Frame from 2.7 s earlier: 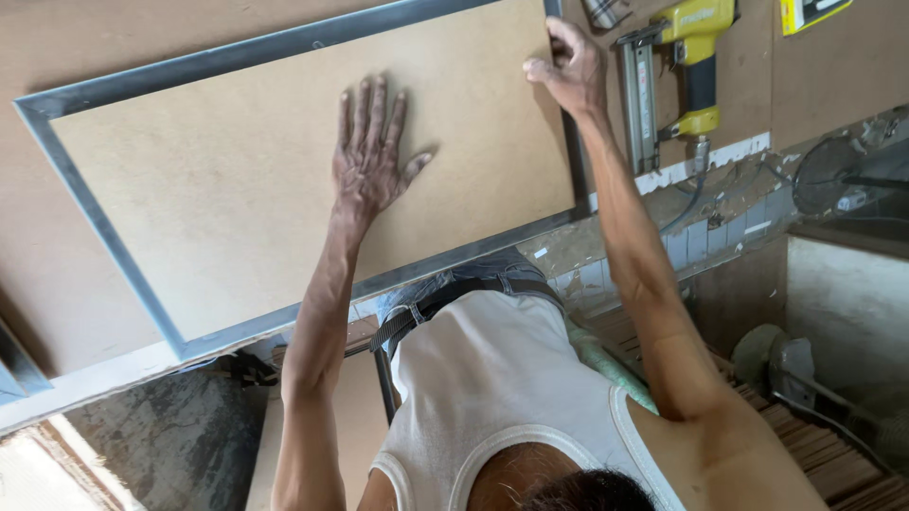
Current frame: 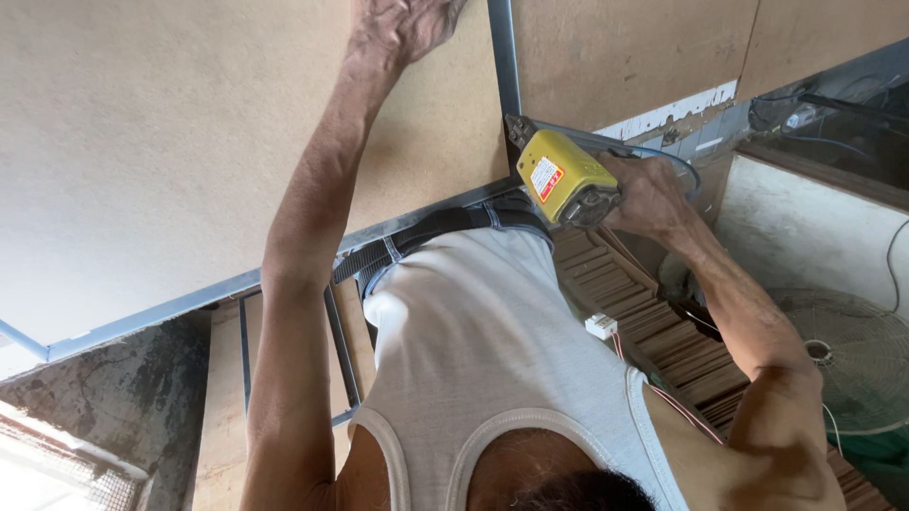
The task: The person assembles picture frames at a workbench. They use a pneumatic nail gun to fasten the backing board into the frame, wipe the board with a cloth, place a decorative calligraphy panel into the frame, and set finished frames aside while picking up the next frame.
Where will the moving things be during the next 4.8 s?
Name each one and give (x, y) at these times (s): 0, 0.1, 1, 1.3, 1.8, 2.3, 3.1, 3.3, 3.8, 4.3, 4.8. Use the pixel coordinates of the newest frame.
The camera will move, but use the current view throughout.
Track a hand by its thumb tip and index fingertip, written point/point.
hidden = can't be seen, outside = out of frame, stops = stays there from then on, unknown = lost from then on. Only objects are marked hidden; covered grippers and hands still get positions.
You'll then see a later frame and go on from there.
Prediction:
yellow pneumatic nail gun: (565, 173) (564, 145) (566, 42) (583, 12) outside outside (267, 5) outside (205, 7) outside outside
right hand: (583, 201)/(591, 156) (584, 172)/(595, 122) (605, 78)/(604, 21) (601, 78)/(606, 43) outside outside (341, 54)/outside (335, 54)/outside (297, 57)/(281, 2) outside outside

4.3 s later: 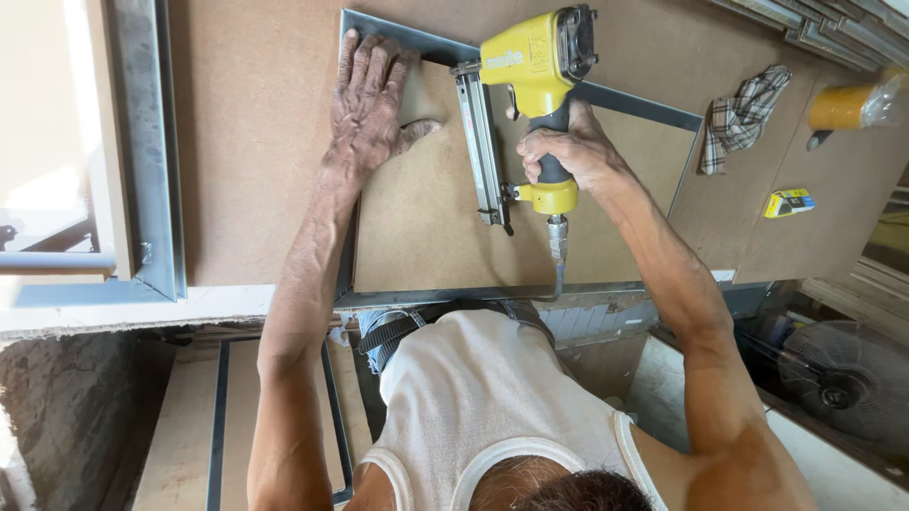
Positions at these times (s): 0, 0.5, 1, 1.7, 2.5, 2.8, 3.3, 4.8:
yellow pneumatic nail gun: (531, 114) (519, 104) (520, 105) (460, 111) (447, 206) (443, 226) (440, 224) (502, 298)
left hand: (440, 133)/(411, 49) (445, 132)/(417, 47) (444, 131)/(415, 45) (411, 177)/(364, 128) (396, 253)/(358, 221) (393, 248)/(357, 220) (394, 239)/(361, 211) (400, 269)/(413, 243)
right hand: (527, 149)/(516, 114) (517, 146)/(504, 111) (516, 143)/(507, 115) (471, 153)/(452, 119) (464, 248)/(444, 216) (457, 266)/(438, 233) (461, 263)/(442, 232) (503, 340)/(489, 307)

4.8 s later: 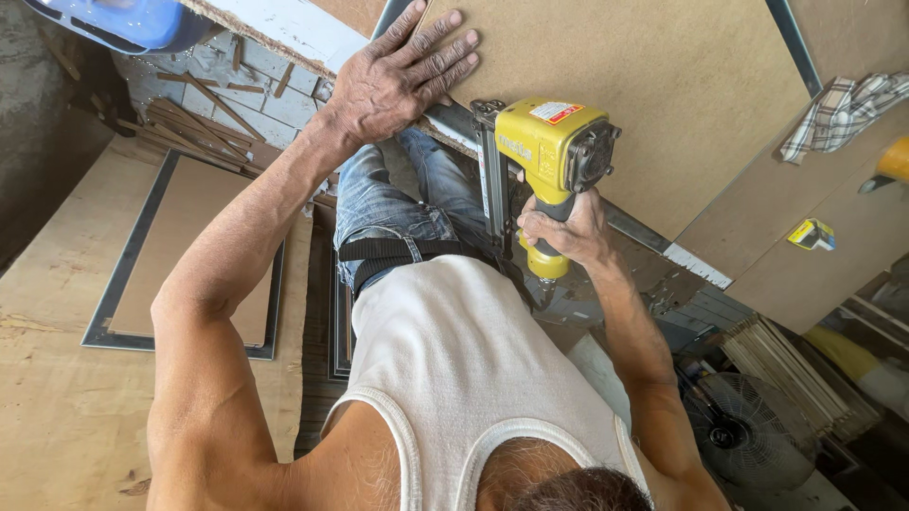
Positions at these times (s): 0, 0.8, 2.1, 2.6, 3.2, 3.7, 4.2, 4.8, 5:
white and gold picture frame with backing board: (618, 78) (618, 78) (618, 78) (618, 78) (618, 78) (627, 69) (669, 214) (708, 26) outside
yellow pneumatic nail gun: (547, 170) (606, 226) (656, 293) (653, 297) (744, 231) (777, 219) stops
left hand: (436, 93)/(473, 54) (465, 126)/(495, 64) (562, 210)/(621, 170) (563, 217)/(622, 181) (556, 32)/outside outside (455, 87)/(496, 69) (596, 74)/(587, 14) (705, 77)/outside
right hand: (527, 219)/(525, 178) (577, 260)/(583, 225) (633, 314)/(637, 290) (629, 316)/(633, 293) (730, 237)/(737, 229) (706, 159)/(693, 159) (768, 323)/(768, 312) (640, 223)/(637, 225) (658, 203)/(654, 199)

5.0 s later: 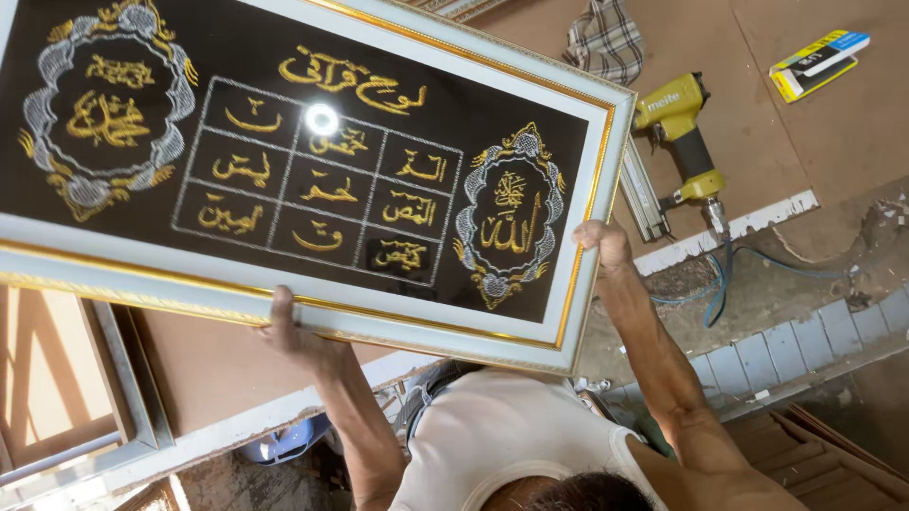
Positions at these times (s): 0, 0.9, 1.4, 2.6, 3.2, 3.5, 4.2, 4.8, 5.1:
white and gold picture frame with backing board: (291, 170) outside outside outside hidden hidden hidden hidden hidden
gray-backed picture frame with glass: (57, 376) (57, 376) (57, 376) outside outside (221, 287) (396, 248) (388, 250) (388, 250)
plaid cloth: (606, 40) (606, 40) (606, 40) (606, 40) (606, 40) (606, 40) (606, 40) (564, 104) (490, 208)
right hand: (588, 235)/(583, 236) outside outside (94, 282)/(116, 279) (143, 279)/(147, 269) (470, 238)/(470, 213) (563, 232)/(561, 208) (569, 97)/(577, 55) (491, 221)/(493, 190)

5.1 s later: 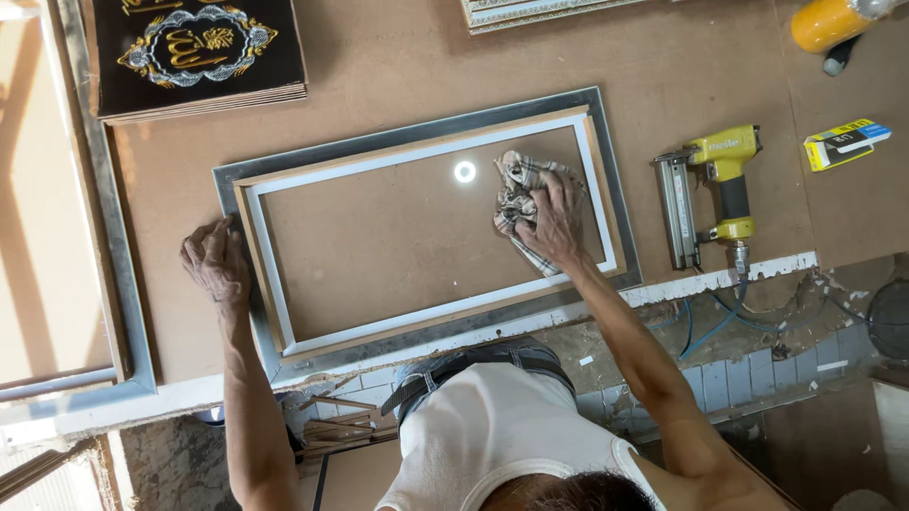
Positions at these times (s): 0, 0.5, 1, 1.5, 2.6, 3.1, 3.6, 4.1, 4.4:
plaid cloth: (528, 209) (363, 242) (482, 218) (529, 266) (310, 278) (404, 226) (550, 215) (567, 130) (634, 47)
left hand: (236, 231)/(228, 216) (248, 240)/(238, 225) (245, 240)/(236, 224) (241, 239)/(234, 227) (247, 244)/(237, 227) (224, 252)/(220, 237) (228, 249)/(214, 235) (226, 227)/(214, 214) (112, 126)/(88, 118)
right hand: (522, 221)/(531, 191) (361, 280)/(336, 226) (449, 241)/(471, 191) (506, 259)/(556, 233) (302, 318)/(281, 246) (371, 252)/(401, 188) (521, 236)/(554, 175) (563, 138)/(551, 114) (460, 79)/(464, 31)

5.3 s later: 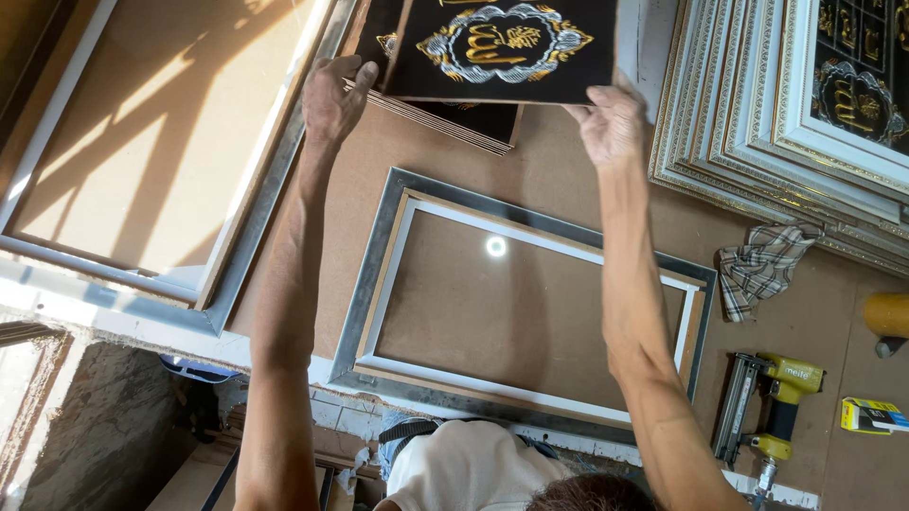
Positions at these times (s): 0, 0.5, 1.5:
black calligraphy panel with brown back: (504, 35) (471, 236) (512, 292)
left hand: (378, 58)/(360, 54) (212, 195)/(250, 217) (325, 291)/(321, 266)
right hand: (592, 94)/(596, 56) (692, 378)/(689, 362) (648, 395)/(678, 378)

